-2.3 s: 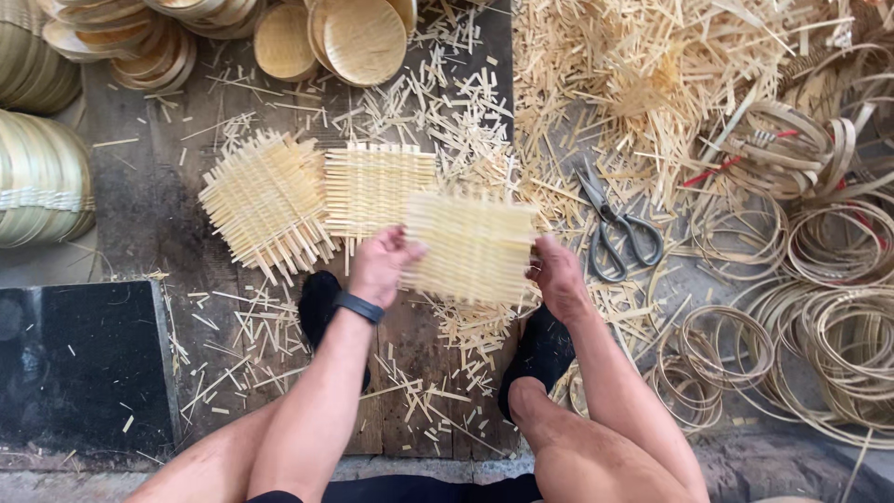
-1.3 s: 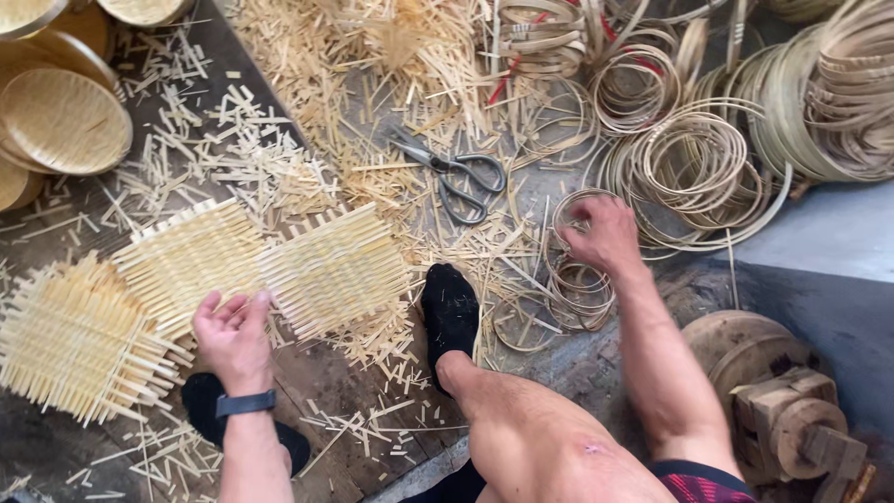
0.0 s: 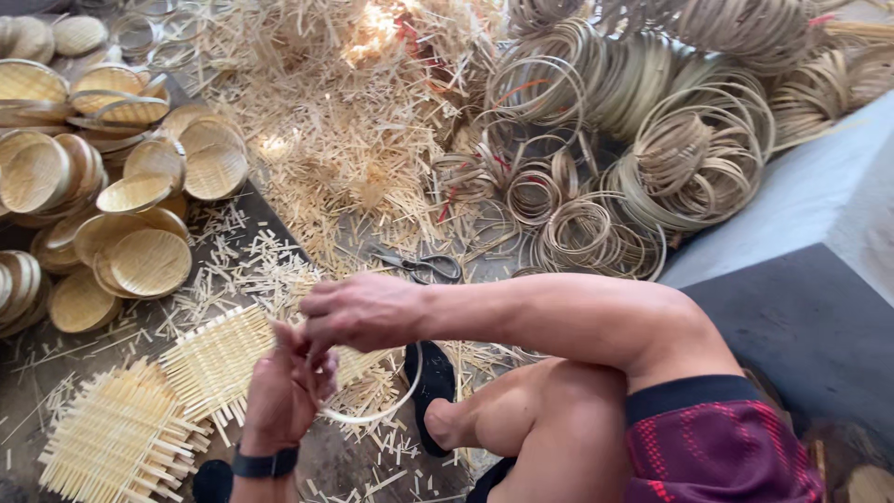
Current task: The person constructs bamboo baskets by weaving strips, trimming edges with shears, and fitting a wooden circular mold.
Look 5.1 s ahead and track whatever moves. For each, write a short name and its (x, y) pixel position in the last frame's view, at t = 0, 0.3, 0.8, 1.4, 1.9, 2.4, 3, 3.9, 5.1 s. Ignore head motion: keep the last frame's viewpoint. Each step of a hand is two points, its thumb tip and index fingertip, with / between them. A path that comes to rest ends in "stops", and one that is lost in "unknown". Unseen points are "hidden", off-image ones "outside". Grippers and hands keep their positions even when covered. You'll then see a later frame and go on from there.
small bamboo ring: (363, 369) (349, 382) (264, 348) (258, 338) (313, 354) (316, 356) (318, 356) (317, 348) hidden
left hand: (277, 318)/(319, 340) (241, 330)/(301, 348) (208, 340)/(229, 337) (245, 337)/(250, 357) (295, 369)/(291, 367) (298, 371)/(293, 369) (303, 370)/(295, 365) (318, 319)/(318, 323) (358, 374)/(350, 360)
right hand: (325, 345)/(312, 338) (296, 370)/(297, 349) (318, 282)/(312, 306) (309, 306)/(321, 327) (353, 329)/(355, 323) (353, 333)/(355, 327) (355, 335)/(358, 327) (337, 379)/(349, 394) (440, 298)/(440, 280)

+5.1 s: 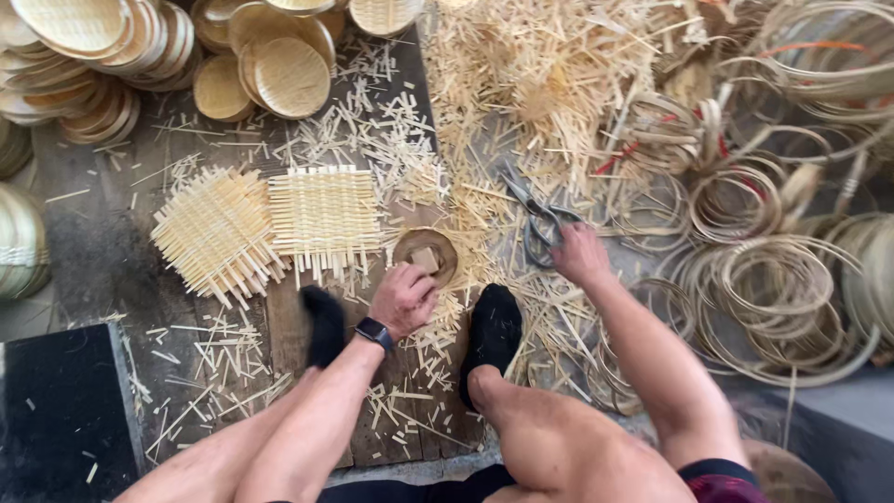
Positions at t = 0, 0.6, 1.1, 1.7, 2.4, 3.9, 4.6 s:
metal shears: (538, 214) (532, 256) (499, 235) (498, 231) (498, 226) (487, 220) (520, 207)
round wooden mold with block handle: (425, 258) (429, 242) (425, 241) (429, 239) stops
left hand: (433, 287)/(432, 271) (422, 259)/(441, 228) (428, 256)/(423, 228) (442, 251)/(438, 231) (444, 253)/(434, 221) (424, 259)/(439, 229) (437, 252)/(439, 222)
right hand: (550, 250)/(561, 230) (519, 273)/(543, 276) (526, 238)/(533, 237) (509, 241)/(531, 227) (521, 230)/(533, 225) (500, 227)/(523, 218) (538, 226)/(555, 220)

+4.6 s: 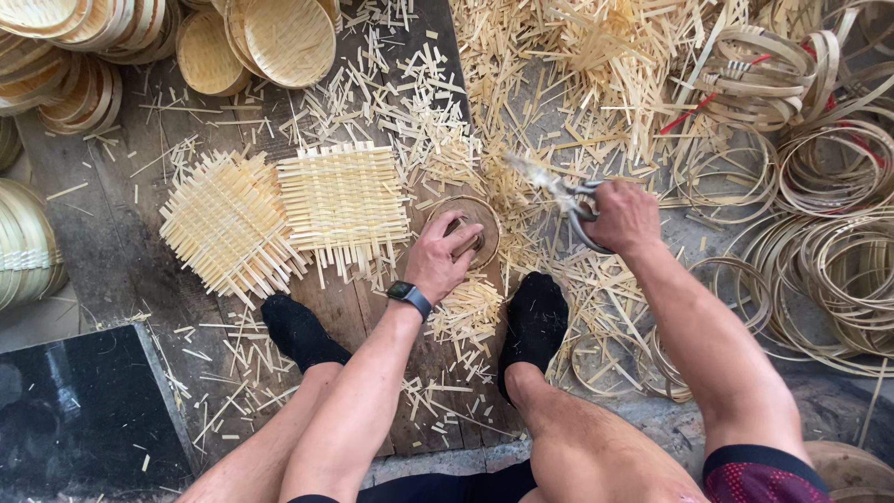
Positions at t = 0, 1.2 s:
metal shears: (567, 196) (632, 175)
round wooden mold with block handle: (462, 233) (495, 241)
left hand: (472, 255)/(474, 222) (469, 213)/(465, 209)
right hand: (588, 215)/(608, 207) (527, 240)/(528, 242)

